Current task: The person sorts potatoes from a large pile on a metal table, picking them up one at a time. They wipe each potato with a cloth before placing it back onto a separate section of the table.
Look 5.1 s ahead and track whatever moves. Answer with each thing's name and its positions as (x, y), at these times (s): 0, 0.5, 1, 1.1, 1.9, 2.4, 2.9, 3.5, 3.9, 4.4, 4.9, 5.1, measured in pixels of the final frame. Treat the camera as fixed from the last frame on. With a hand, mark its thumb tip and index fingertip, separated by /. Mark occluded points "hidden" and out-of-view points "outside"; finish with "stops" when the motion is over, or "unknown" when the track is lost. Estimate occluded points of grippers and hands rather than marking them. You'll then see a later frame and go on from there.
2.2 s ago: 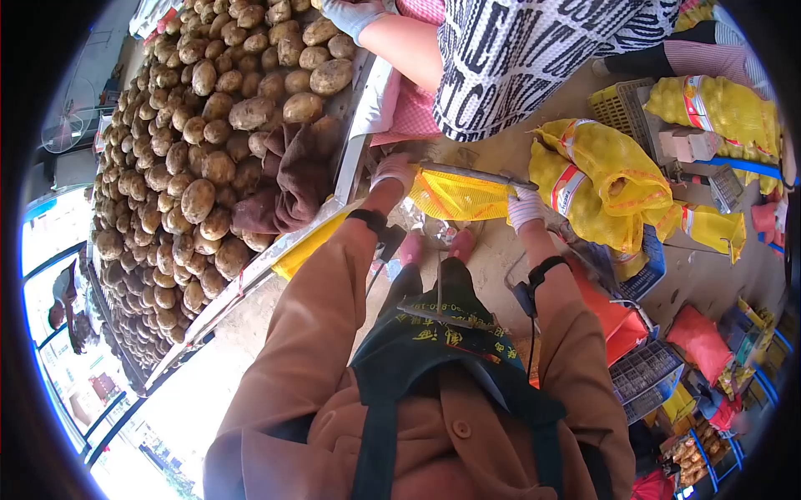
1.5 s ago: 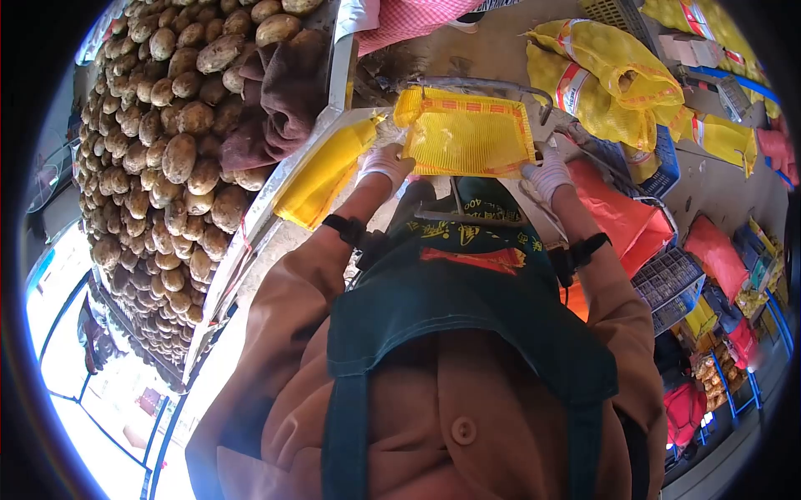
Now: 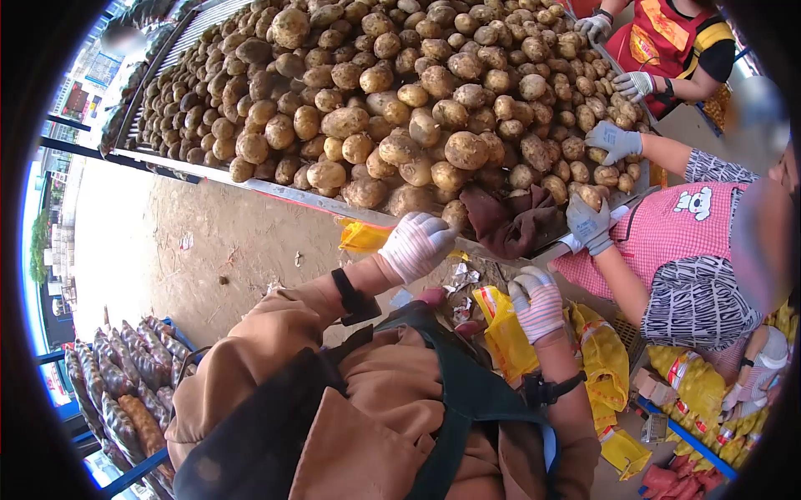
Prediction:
maroon cloth: (513, 221) (513, 221) (513, 221) (513, 221) (512, 211) (524, 160) (512, 217) (516, 201) (531, 204) (531, 204) (507, 190) (513, 189)
small yellowish potato: hidden hidden hidden hidden hidden (481, 175) (491, 164) (487, 168) (509, 227) hidden hidden hidden
left hand: (445, 248)/(451, 236) (396, 179)/(385, 141) (403, 143)/(389, 115) (402, 118)/(385, 87) (405, 102)/(413, 56) (472, 187)/(491, 141) (485, 152)/(497, 149) (473, 154)/(506, 171) (514, 206)/(510, 218) (425, 169)/(432, 146) (426, 148)/(433, 117) (424, 94)/(433, 94)
right hand: (513, 287)/(521, 274) (486, 241)/(507, 217) (486, 242)/(508, 217) (487, 241)/(509, 216) (514, 222)/(528, 218) (526, 175)/(545, 159) (540, 219)/(545, 202) (536, 215)/(544, 198) (487, 234)/(518, 199) (523, 351)/(546, 346) (520, 225)/(527, 198) (532, 222)/(558, 201)

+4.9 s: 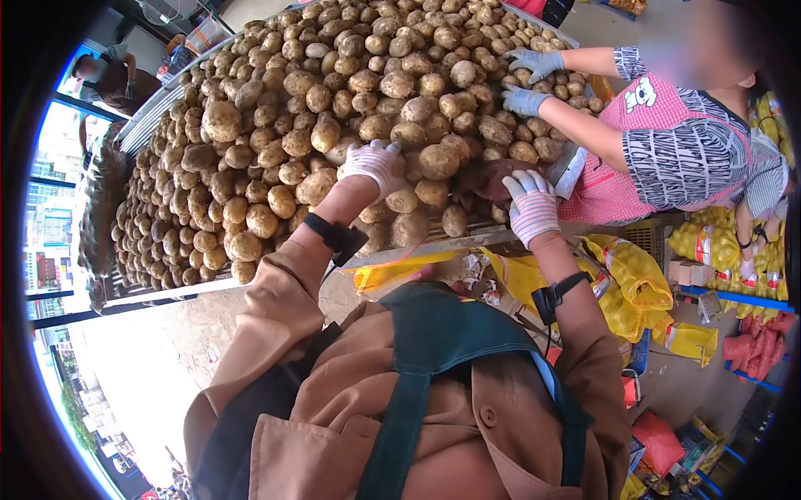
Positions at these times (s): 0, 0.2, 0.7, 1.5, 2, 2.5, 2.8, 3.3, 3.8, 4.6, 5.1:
maroon cloth: (493, 184) (495, 178) (490, 122) (445, 96) (459, 112) (465, 150) (469, 157) (478, 162) (491, 164) (509, 178) (509, 178)
oval tan potato: hidden (382, 138) (425, 132) (440, 123) (437, 133) (441, 139) (440, 128) (445, 134) (432, 128) (555, 257) hidden
left hand: (403, 177)/(395, 146) (383, 134)/(386, 127) (409, 114)/(438, 126) (426, 104)/(460, 110) (440, 132)/(442, 109) (447, 160)/(442, 111) (441, 131)/(433, 104) (446, 136)/(438, 100) (421, 107)/(451, 123) (511, 226)/(509, 237) (428, 221)/(427, 212)
right hand: (513, 203)/(508, 177) (520, 194)/(533, 165) (525, 114)/(536, 97) (459, 148)/(453, 110) (483, 140)/(480, 105) (478, 160)/(469, 123) (477, 165)/(474, 131) (491, 158)/(481, 127) (522, 171)/(515, 145) (556, 265)/(559, 249) (553, 271)/(569, 260)

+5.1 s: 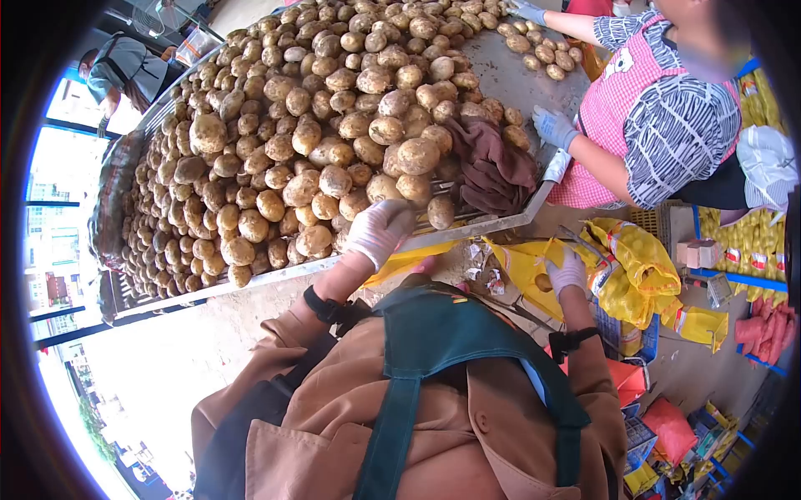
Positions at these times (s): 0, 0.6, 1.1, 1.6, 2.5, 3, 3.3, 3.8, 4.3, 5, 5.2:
maroon cloth: (492, 165) (501, 154) (511, 152) (389, 108) (398, 108) (407, 117) (432, 137) (435, 144) (434, 115) (454, 170) (458, 146)
oblong tan potato: hidden hidden (379, 183) (392, 135) (392, 117) (405, 126) (392, 122) (391, 131) (394, 126) (399, 139) (395, 135)
left hand: (407, 217)/(407, 207) (362, 204)/(357, 186) (387, 189)/(377, 158) (379, 141)/(392, 115) (381, 106)/(402, 95) (385, 108)/(422, 117) (374, 107)/(408, 110) (385, 141)/(395, 102) (399, 130)/(395, 100) (404, 162)/(389, 91) (402, 159)/(384, 89)
right hand: (549, 260)/(565, 248) (527, 108)/(539, 107) (535, 124)/(543, 113) (393, 131)/(388, 107) (398, 126)/(389, 101) (415, 135)/(398, 99) (436, 138)/(417, 105) (428, 147)/(412, 107) (433, 130)/(418, 93) (437, 140)/(409, 113) (463, 137)/(446, 102)

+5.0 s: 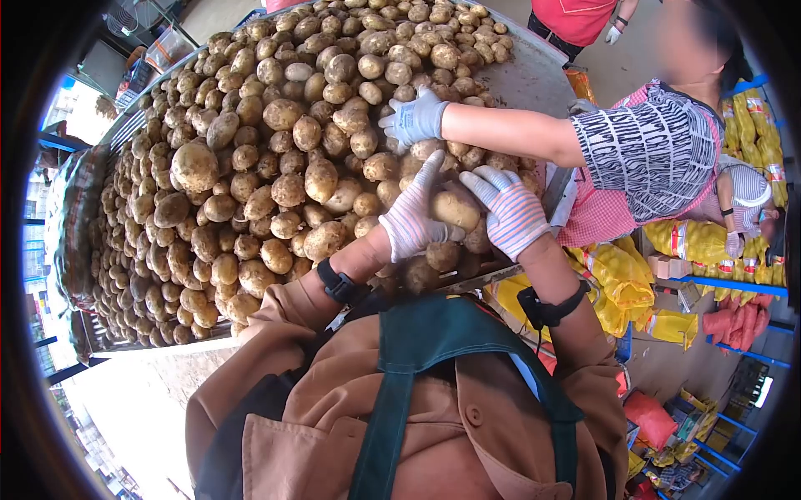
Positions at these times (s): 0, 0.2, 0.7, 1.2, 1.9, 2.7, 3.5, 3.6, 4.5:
maroon cloth: (503, 237) (500, 208) (532, 203) stops
oblong tan potato: (456, 207) (454, 204) (456, 201) (455, 202) (455, 203) (444, 202) (452, 217) (476, 237) hidden
left hand: (464, 234)/(441, 148) (464, 232)/(438, 145) (468, 230)/(449, 152) (464, 233)/(441, 150) (440, 182)/(468, 191) (426, 178)/(458, 199) (438, 192)/(463, 209) (470, 212)/(489, 226) (450, 280)/(440, 265)
right hand: (490, 208)/(465, 178) (511, 203)/(497, 166) (466, 217)/(472, 189) (479, 201)/(480, 188) (466, 210)/(471, 193) (490, 199)/(495, 190) (494, 241)/(505, 205) (484, 267)/(503, 221) (553, 263)/(553, 255)

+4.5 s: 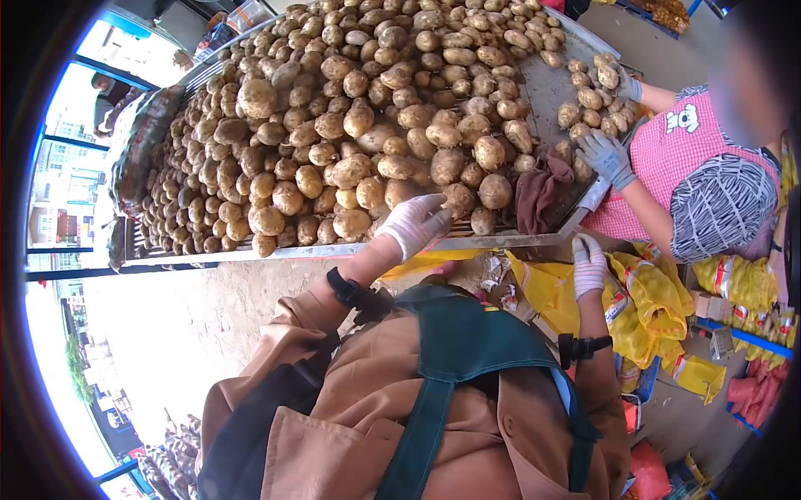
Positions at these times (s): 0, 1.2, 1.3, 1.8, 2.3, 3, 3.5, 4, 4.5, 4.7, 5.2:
maroon cloth: (542, 196) (553, 189) (549, 180) (547, 166) (415, 109) (438, 103) (446, 79) (446, 113) (459, 105) (460, 104) (450, 101)
large pale potato: hidden hidden hidden (377, 91) (397, 99) (427, 113) (430, 110) (432, 107) (454, 115) (451, 110) (437, 122)
left hand: (449, 214)/(446, 203) (374, 136)/(385, 123) (374, 136)/(386, 123) (380, 102)/(382, 79) (455, 119)/(458, 99) (423, 82)/(452, 82) (426, 68)/(454, 70) (423, 91)/(450, 92) (444, 105)/(468, 101) (433, 86)/(472, 102) (435, 88)/(469, 98)
right hand: (574, 241)/(577, 236) (577, 160)/(579, 159) (569, 151)/(576, 152) (577, 140)/(587, 132) (400, 137)/(403, 109) (435, 124)/(433, 92) (415, 120)/(422, 91) (436, 126)/(436, 100) (447, 122)/(460, 92) (456, 109)/(461, 84) (447, 123)/(441, 95)

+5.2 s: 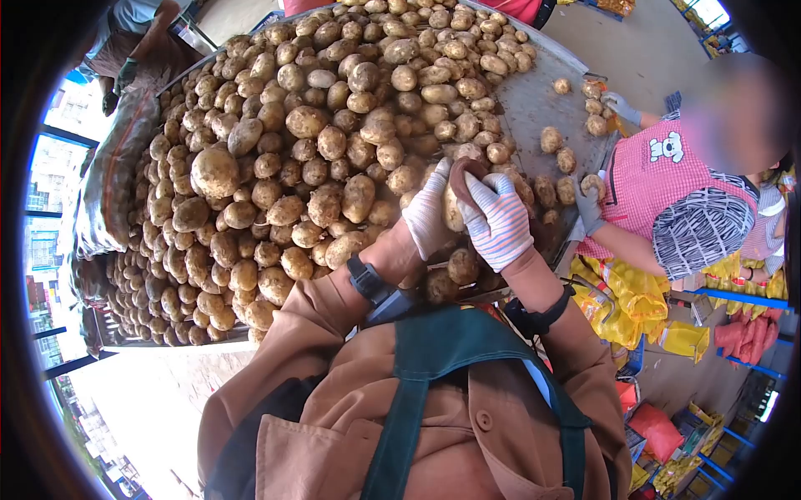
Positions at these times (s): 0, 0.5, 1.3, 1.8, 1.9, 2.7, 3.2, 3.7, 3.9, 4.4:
maroon cloth: (466, 177) (487, 204) (521, 245) (535, 242) (535, 242) (535, 242) (535, 239) (521, 228) (505, 226) (511, 217)
large pale potato: (453, 204) (447, 188) (480, 227) (569, 297) (574, 304) hidden hidden hidden hidden hidden
left hand: (448, 163)/(483, 170) (426, 155)/(467, 167) (466, 190)/(492, 198) (574, 276)/(578, 285) (583, 292)/(581, 295) (405, 246)/(394, 229) (349, 247)/(336, 227) (354, 256)/(350, 242) (356, 237)/(352, 219) (382, 148)/(398, 135)
right hand: (470, 210)/(462, 178) (492, 213)/(492, 195) (533, 247)/(544, 225) (569, 313)/(573, 282) (577, 315)/(579, 286) (563, 281)/(564, 270) (561, 233)/(561, 226) (530, 226)/(540, 211) (504, 237)/(515, 222) (506, 235)/(518, 222)

